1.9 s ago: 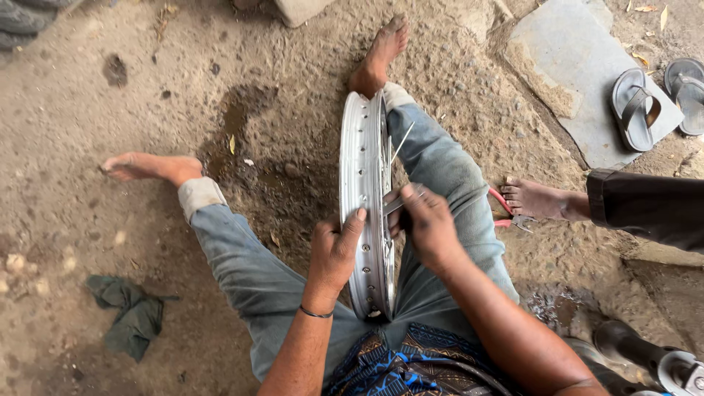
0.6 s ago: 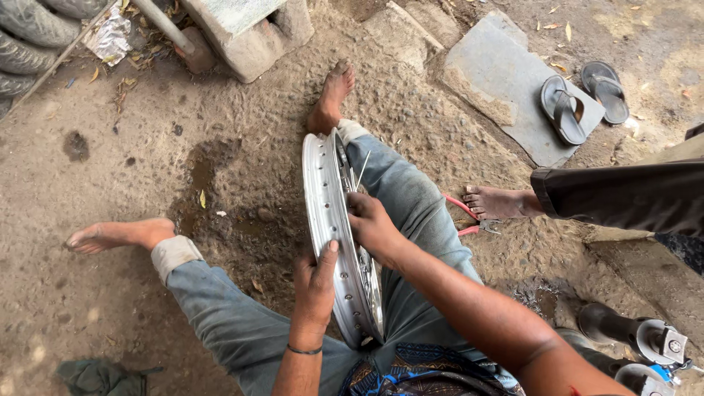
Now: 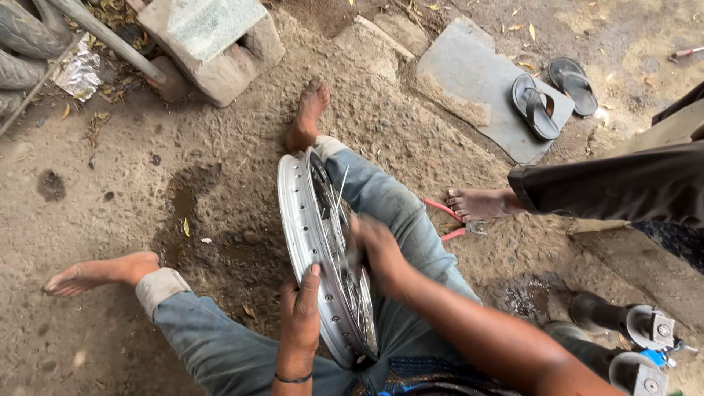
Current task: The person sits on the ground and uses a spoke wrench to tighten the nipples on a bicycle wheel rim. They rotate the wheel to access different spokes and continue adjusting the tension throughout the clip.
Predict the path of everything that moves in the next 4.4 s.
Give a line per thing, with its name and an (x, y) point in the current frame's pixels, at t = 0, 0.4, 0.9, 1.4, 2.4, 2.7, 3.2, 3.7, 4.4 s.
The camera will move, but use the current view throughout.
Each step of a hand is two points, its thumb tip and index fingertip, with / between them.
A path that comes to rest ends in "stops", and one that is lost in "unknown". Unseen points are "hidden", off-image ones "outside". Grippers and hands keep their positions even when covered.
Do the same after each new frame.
small metal spoke wrench: (353, 251) (343, 237) (331, 221) (353, 272) (370, 277) (356, 258) (335, 229) (366, 261) (336, 228)
right hand: (350, 226)/(346, 237) (310, 205)/(301, 207) (321, 229)/(324, 227) (360, 248)/(352, 264) (349, 274)/(361, 271) (312, 234)/(305, 228) (328, 240)/(325, 235) (343, 260)/(353, 258) (329, 240)/(332, 240)

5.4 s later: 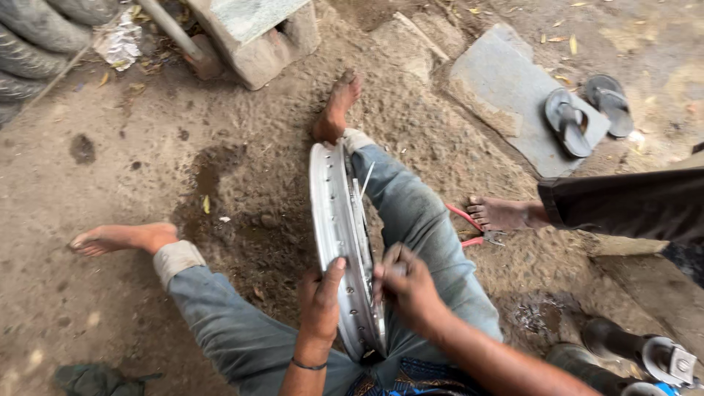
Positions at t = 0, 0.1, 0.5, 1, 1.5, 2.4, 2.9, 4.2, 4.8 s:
small metal spoke wrench: (393, 268) (392, 262) (369, 223) hidden hidden (382, 243) hidden (380, 247) (382, 244)
right hand: (374, 258)/(384, 261) (371, 259)/(380, 260) (357, 233)/(357, 229) (339, 221)/(332, 215) (348, 229)/(346, 225) (365, 249)/(367, 244) (342, 229)/(339, 224) (361, 252)/(366, 252) (358, 247)/(364, 250)

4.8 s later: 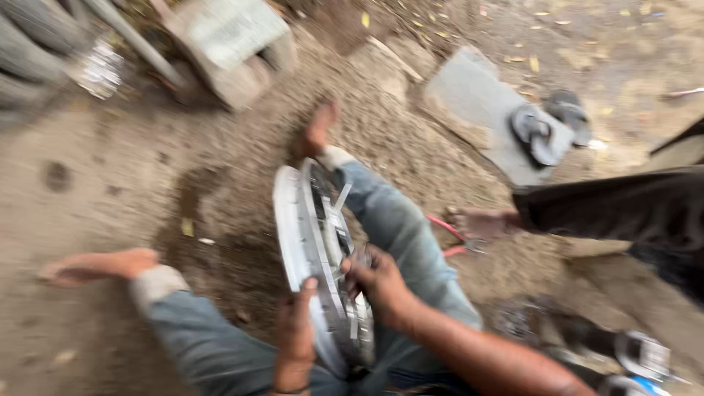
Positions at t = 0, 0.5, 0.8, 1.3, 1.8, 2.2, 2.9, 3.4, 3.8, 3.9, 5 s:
small metal spoke wrench: (361, 260) (324, 241) (348, 250) (358, 290) (358, 267) (357, 261) (355, 251) (360, 275) (365, 296) (363, 268) (366, 291)
left hand: (306, 281)/(320, 282) (303, 287)/(317, 283) (302, 287)/(317, 282) (307, 289)/(321, 291) (301, 291)/(315, 284) (309, 287)/(322, 290) (316, 285)/(333, 294) (317, 285)/(331, 288) stops
right hand: (338, 265)/(344, 267) (317, 253)/(318, 252) (332, 264)/(336, 263) (344, 289)/(350, 283) (341, 274)/(344, 267) (306, 251)/(302, 244) (348, 255)/(345, 264) (321, 250)/(319, 251) (347, 286)/(354, 287) (343, 274)/(348, 275) (351, 286)/(359, 283)

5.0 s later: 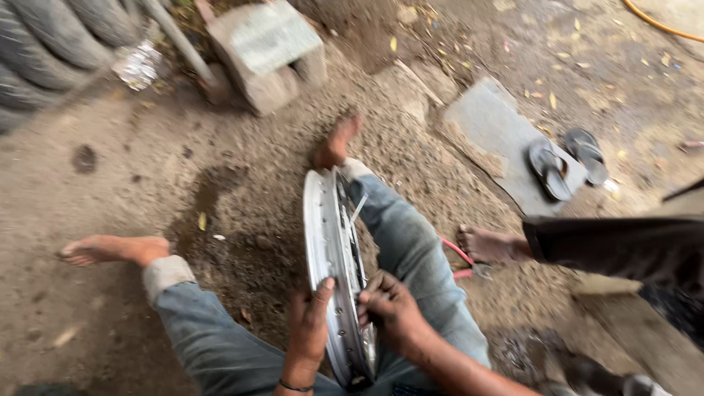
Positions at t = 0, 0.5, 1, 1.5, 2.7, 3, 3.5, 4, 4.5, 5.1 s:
silver spoked wheel rim: (338, 277) (337, 275) (341, 278) (342, 280) (340, 283) (333, 262) (349, 263) (341, 279) (332, 270) (341, 275)
small metal spoke wrench: (376, 295) (348, 243) (362, 254) (376, 265) hidden hidden hidden (364, 257) (373, 279) (380, 282)
left hand: (328, 283)/(341, 289) (322, 282)/(335, 285) (327, 279)/(339, 292) (331, 284)/(344, 295) (335, 298)/(349, 297) (330, 303)/(345, 296) (345, 298)/(358, 288) (340, 299)/(354, 304) (320, 288)/(330, 284) (335, 281)/(347, 291)
right hand: (363, 288)/(370, 286) (338, 252)/(338, 257) (332, 246)/(327, 246) (362, 272)/(367, 272) (342, 262)/(342, 247) (367, 275)/(356, 261) (378, 264)/(374, 260) (354, 266)/(352, 264) (357, 279)/(360, 285) (338, 253)/(332, 247)

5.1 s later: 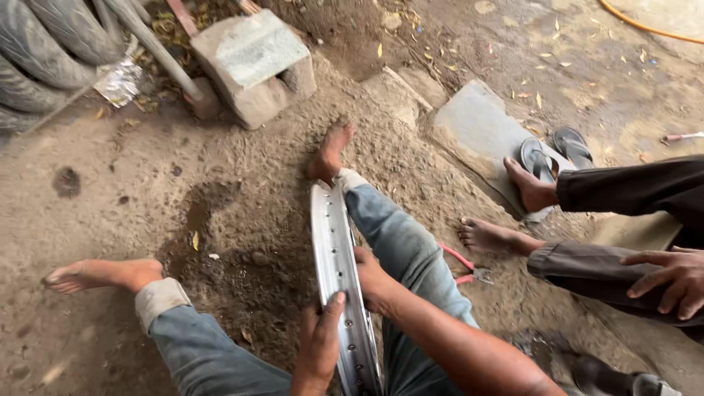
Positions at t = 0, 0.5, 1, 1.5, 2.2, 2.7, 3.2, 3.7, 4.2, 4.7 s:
silver spoked wheel rim: (342, 288) (345, 292) (347, 293) (345, 293) (350, 294) (351, 291) (337, 263) (348, 282) stops
small metal spoke wrench: (382, 293) (388, 296) (389, 303) (363, 258) (303, 276) (317, 346) (416, 305) (409, 256) (406, 258) (401, 258)
left hand: (336, 294)/(348, 303) (340, 296)/(357, 300) (341, 292)/(357, 306) (340, 292)/(348, 289) (302, 280)/(299, 260) (323, 344)/(329, 336) (362, 336)/(358, 322) (346, 293)/(353, 291) (342, 293)/(350, 285) (346, 292)/(355, 289)
right hand: (338, 266)/(331, 259) (375, 298)/(380, 299) (376, 299)/(380, 297) (354, 265)/(345, 263) (336, 279)/(329, 281) (353, 270)/(345, 273) (391, 299)/(363, 296) (394, 252)/(384, 265) (391, 253)/(382, 266) (388, 254)/(379, 267)

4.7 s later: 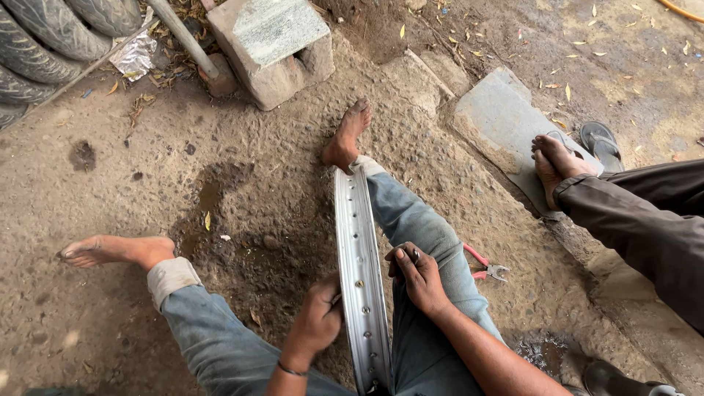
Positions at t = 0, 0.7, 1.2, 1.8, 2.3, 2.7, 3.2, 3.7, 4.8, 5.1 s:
small metal spoke wrench: (414, 255) (401, 257) (390, 297) (384, 288) (386, 291) hidden hidden hidden (298, 309) (357, 323)
left hand: (356, 289)/(365, 286) (358, 290)/(365, 286) (348, 284)/(360, 283) (352, 284)/(357, 272) (352, 284)/(361, 275) (352, 282)/(363, 273) (352, 286)/(344, 259) (345, 337)/(327, 311) (286, 328)/(291, 317) (283, 304)/(295, 291)
right hand: (400, 250)/(390, 262) (389, 258)/(388, 265) (374, 302)/(362, 292) (364, 293)/(352, 281) (368, 304)/(356, 295) (371, 290)/(362, 286) (364, 250)/(357, 245) (342, 262)/(331, 262) (359, 322)/(352, 294) (362, 337)/(348, 315)

